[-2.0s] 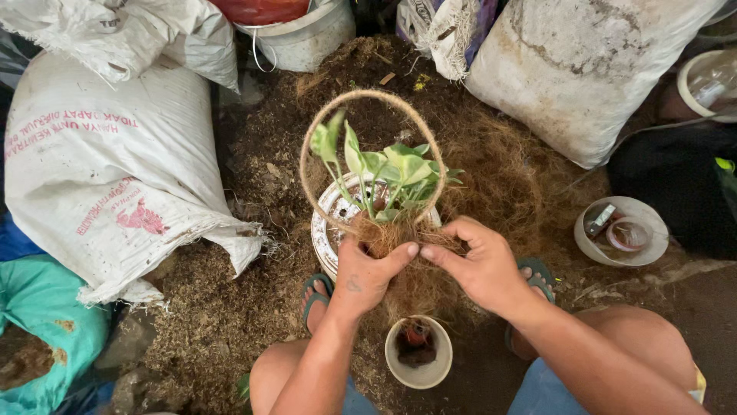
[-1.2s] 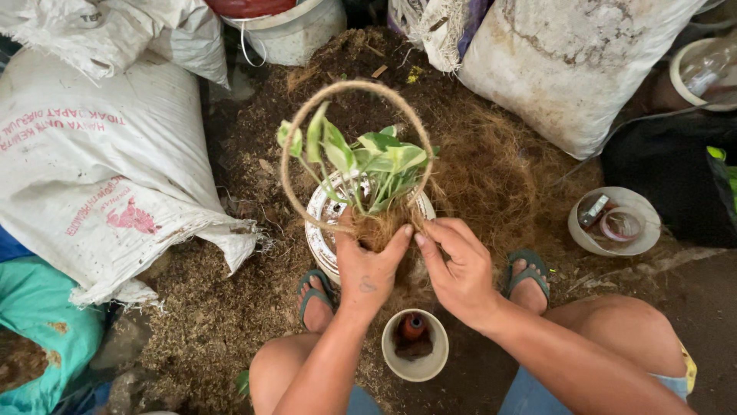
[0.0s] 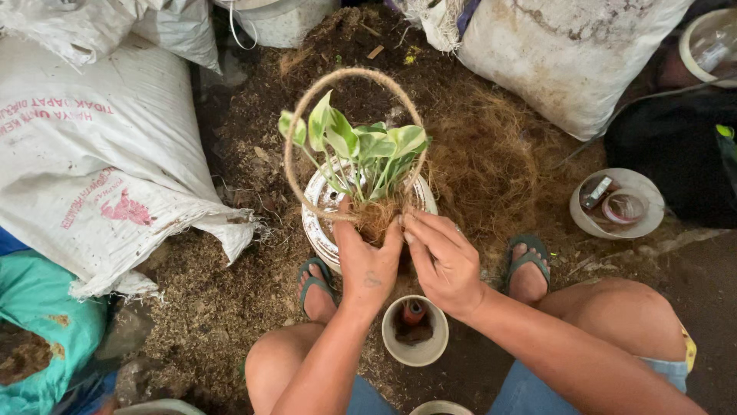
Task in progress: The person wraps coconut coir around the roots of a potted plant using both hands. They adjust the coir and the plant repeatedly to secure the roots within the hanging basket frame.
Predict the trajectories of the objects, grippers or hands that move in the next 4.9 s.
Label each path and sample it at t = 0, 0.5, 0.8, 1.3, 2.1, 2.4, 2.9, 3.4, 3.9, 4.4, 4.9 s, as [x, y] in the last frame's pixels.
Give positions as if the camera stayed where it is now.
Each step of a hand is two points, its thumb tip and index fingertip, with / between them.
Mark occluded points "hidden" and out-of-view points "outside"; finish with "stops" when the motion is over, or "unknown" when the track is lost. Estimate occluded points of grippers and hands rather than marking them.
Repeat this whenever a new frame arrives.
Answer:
variegated plant with coir root ball and rope hoop: [370, 194] [372, 192] [352, 194] [346, 196] [393, 210] [398, 214] [397, 207] [395, 200] [390, 199] [326, 189] [264, 190]
left hand: [396, 222]/[344, 196] [393, 238]/[355, 189] [382, 223]/[358, 194] [365, 243]/[348, 192] [433, 263]/[388, 195] [434, 270]/[398, 200] [418, 254]/[366, 194] [424, 247]/[369, 198] [419, 240]/[377, 198] [361, 229]/[346, 187] [303, 224]/[292, 190]
right hand: [410, 235]/[407, 217] [398, 258]/[405, 217] [378, 282]/[384, 229] [371, 334]/[378, 271] [424, 240]/[415, 215] [432, 248]/[423, 218] [444, 242]/[437, 204] [436, 228]/[440, 216] [430, 223]/[433, 212] [419, 232]/[397, 239] [455, 240]/[448, 240]

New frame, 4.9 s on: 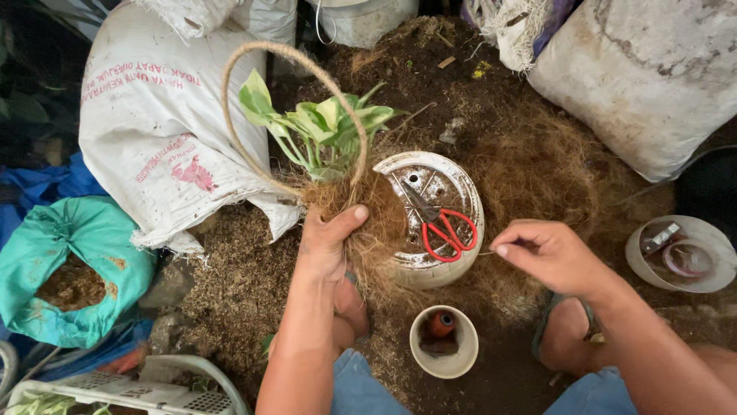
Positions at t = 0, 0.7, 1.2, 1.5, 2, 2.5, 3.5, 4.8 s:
variegated plant with coir root ball and rope hoop: [332, 175] [358, 175] [412, 188] [396, 180] [402, 187] [462, 212] [429, 243] [409, 346]
left hand: [362, 211]/[354, 179] [398, 206]/[364, 173] [426, 222]/[423, 192] [432, 206]/[409, 182] [437, 217]/[421, 192] [465, 264]/[457, 208] [386, 264]/[394, 227] [353, 357]/[379, 308]
right hand: [505, 253]/[497, 252] [631, 210]/[633, 205] [463, 233]/[458, 219] [480, 290]/[477, 291] [430, 298]/[425, 292] [521, 193]/[514, 175] [570, 347]/[579, 326] [574, 159]/[553, 147]

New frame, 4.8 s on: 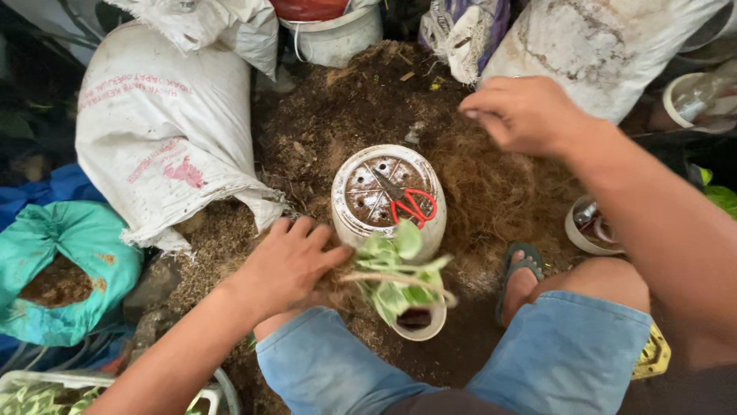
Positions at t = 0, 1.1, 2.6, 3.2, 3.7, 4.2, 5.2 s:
variegated plant with coir root ball and rope hoop: [374, 277] [315, 161] [363, 210] [305, 179] [304, 188] [436, 314] [341, 192]
left hand: [328, 288]/[349, 247] [303, 211]/[282, 164] [339, 252]/[362, 197] [294, 223]/[306, 175] [279, 228]/[305, 177] [392, 339]/[429, 291] [336, 235]/[307, 195]
right hand: [484, 121]/[469, 113] [444, 351]/[421, 336] [439, 207]/[430, 201] [480, 238]/[469, 240] [440, 198]/[430, 199] [398, 164]/[390, 161] [449, 290]/[424, 277]

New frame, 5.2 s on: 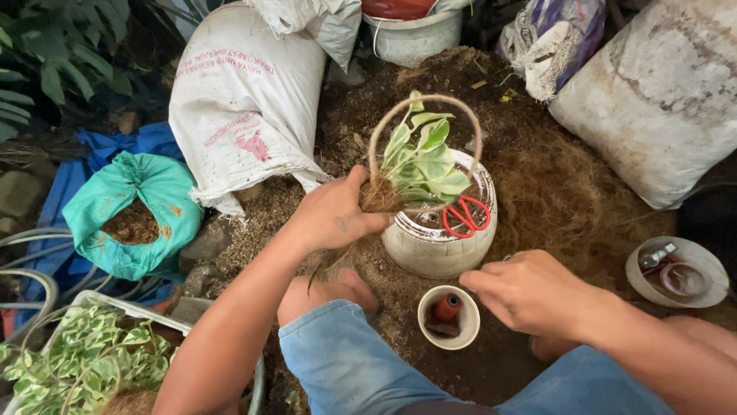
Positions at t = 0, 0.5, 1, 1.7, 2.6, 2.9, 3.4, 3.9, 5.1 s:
variegated plant with coir root ball and rope hoop: [397, 184] [386, 195] [377, 199] [406, 253] [427, 271] [412, 224] [404, 243] [400, 279] [385, 226]
left hand: [387, 224]/[364, 182] [382, 232]/[371, 187] [369, 229]/[374, 189] [377, 268]/[413, 231] [406, 302]/[389, 251] [392, 261]/[366, 220] [382, 283]/[373, 235] [358, 302]/[371, 263] [366, 260]/[348, 221]
right hand: [488, 298]/[465, 281] [470, 265]/[460, 256] [455, 264]/[446, 265] [424, 235]/[414, 230] [479, 232]/[461, 211] [513, 294]/[474, 260] [504, 286]/[482, 271] [517, 269]/[493, 259] [466, 315]/[450, 296]

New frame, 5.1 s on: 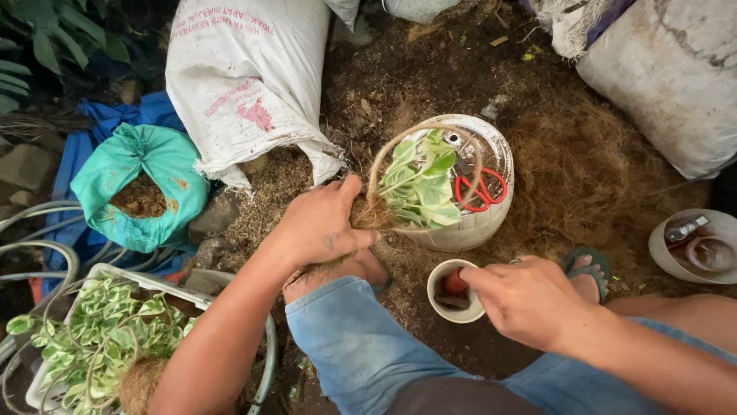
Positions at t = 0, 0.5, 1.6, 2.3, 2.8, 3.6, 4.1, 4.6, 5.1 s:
variegated plant with coir root ball and rope hoop: [394, 201] [401, 211] [390, 188] [320, 171] [348, 184] [362, 193] [452, 268] [450, 280] [410, 214]
left hand: [373, 237]/[354, 195] [393, 244]/[386, 198] [385, 235]/[352, 200] [327, 208]/[310, 164] [347, 214]/[339, 171] [350, 224]/[350, 176] [409, 293]/[444, 252] [410, 304]/[406, 238] [393, 248]/[374, 200]
right hand: [479, 295]/[463, 274] [460, 294]/[448, 273] [474, 298]/[463, 282] [590, 239]/[570, 234] [486, 250]/[492, 238] [486, 277]/[477, 274] [437, 242]/[434, 239] [464, 197]/[474, 200] [456, 300]/[452, 293]

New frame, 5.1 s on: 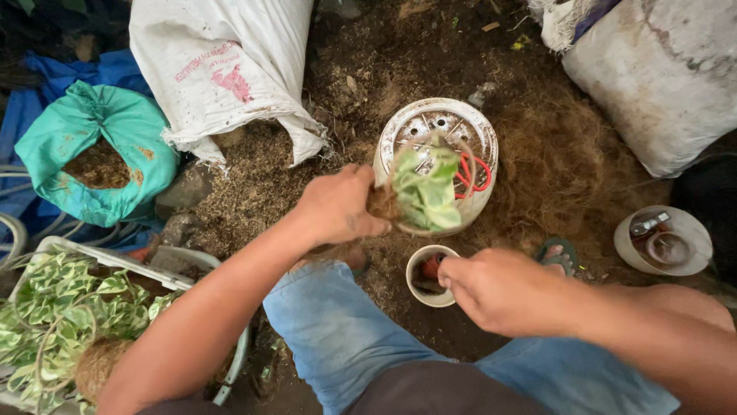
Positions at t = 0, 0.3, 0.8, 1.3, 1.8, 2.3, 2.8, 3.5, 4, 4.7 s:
variegated plant with coir root ball and rope hoop: [403, 198] [405, 199] [419, 212] [398, 233] [370, 193] [339, 144] [359, 163] [391, 139] [427, 173] [415, 173]
left hand: [384, 234]/[366, 182] [385, 231]/[368, 184] [390, 242]/[379, 196] [364, 260]/[364, 210] [340, 225]/[334, 178] [336, 174]/[327, 147] [328, 174]/[348, 153] [413, 177]/[386, 131] [404, 186]/[412, 161] [386, 198]/[405, 172]
right hand: [450, 289]/[445, 283] [449, 300]/[445, 288] [437, 312]/[435, 299] [559, 150]/[549, 141] [690, 152]/[616, 144] [491, 262]/[480, 245] [490, 215]/[482, 205] [457, 236]/[451, 235] [509, 181]/[501, 190] [547, 204]/[542, 213]

